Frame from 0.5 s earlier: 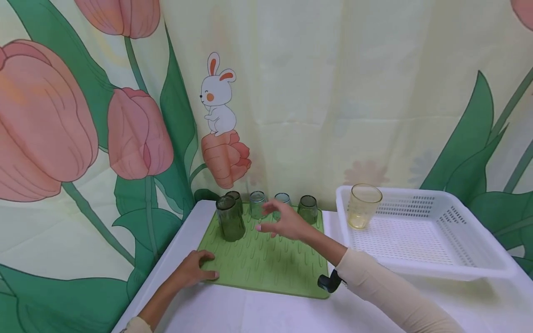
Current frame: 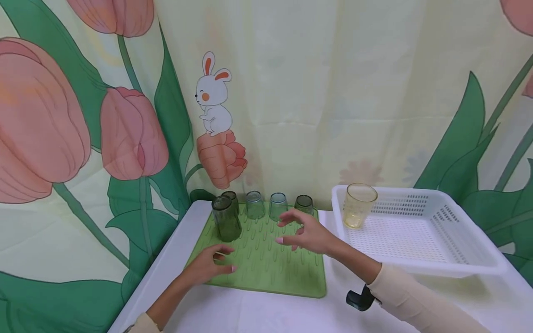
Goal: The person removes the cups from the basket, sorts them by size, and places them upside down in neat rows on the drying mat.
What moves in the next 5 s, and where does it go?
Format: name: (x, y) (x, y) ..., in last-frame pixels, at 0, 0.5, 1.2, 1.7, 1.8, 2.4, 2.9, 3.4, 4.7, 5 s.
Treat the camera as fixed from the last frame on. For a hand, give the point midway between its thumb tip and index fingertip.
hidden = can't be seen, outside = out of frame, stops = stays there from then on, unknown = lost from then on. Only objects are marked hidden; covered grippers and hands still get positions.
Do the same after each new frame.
tall yellow translucent cup: (357, 206) (357, 206) (357, 206) (357, 206) (357, 206) (357, 206) (359, 209) (361, 213) (366, 212) (358, 218)
left hand: (236, 260) (264, 251) (286, 243) (300, 235) (302, 235) (308, 232) (308, 233) (310, 232) (325, 212) (330, 208)
right hand: (281, 230) (315, 241) (366, 195) (373, 191) (372, 193) (372, 196) (370, 202) (372, 204) (375, 200) (365, 206)

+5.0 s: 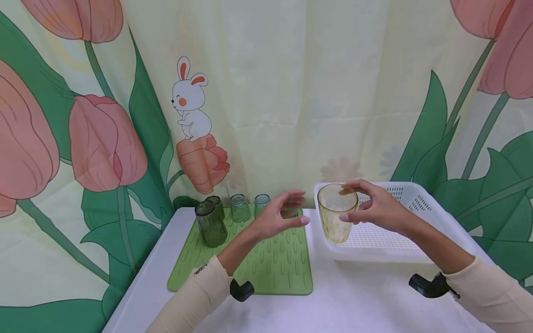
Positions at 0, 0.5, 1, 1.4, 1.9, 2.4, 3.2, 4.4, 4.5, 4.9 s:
tall yellow translucent cup: (337, 214) (324, 225) (316, 229) (310, 228) (310, 227) (310, 224) (320, 223) (300, 225) (296, 224) (280, 213)
left hand: (311, 206) (319, 211) (317, 217) (313, 212) (313, 210) (305, 209) (294, 220) (288, 237) (283, 235) (263, 240)
right hand: (345, 202) (332, 216) (326, 221) (322, 226) (308, 249) (315, 247) (341, 225) (318, 210) (314, 207) (292, 199)

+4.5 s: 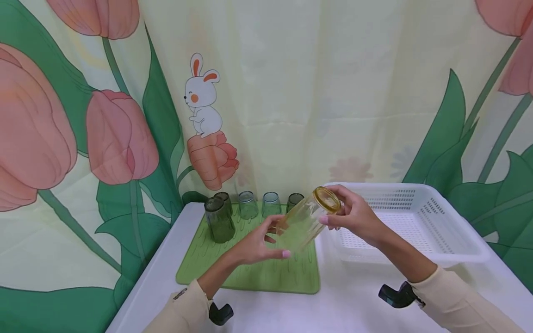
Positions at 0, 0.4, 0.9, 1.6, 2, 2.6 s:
tall yellow translucent cup: (305, 223) (290, 212) (272, 211) (260, 213) (254, 218) (252, 220)
left hand: (291, 234) (271, 238) (248, 250) (223, 257) stops
right hand: (324, 207) (301, 198) (276, 199) (261, 202) (255, 207) (252, 208)

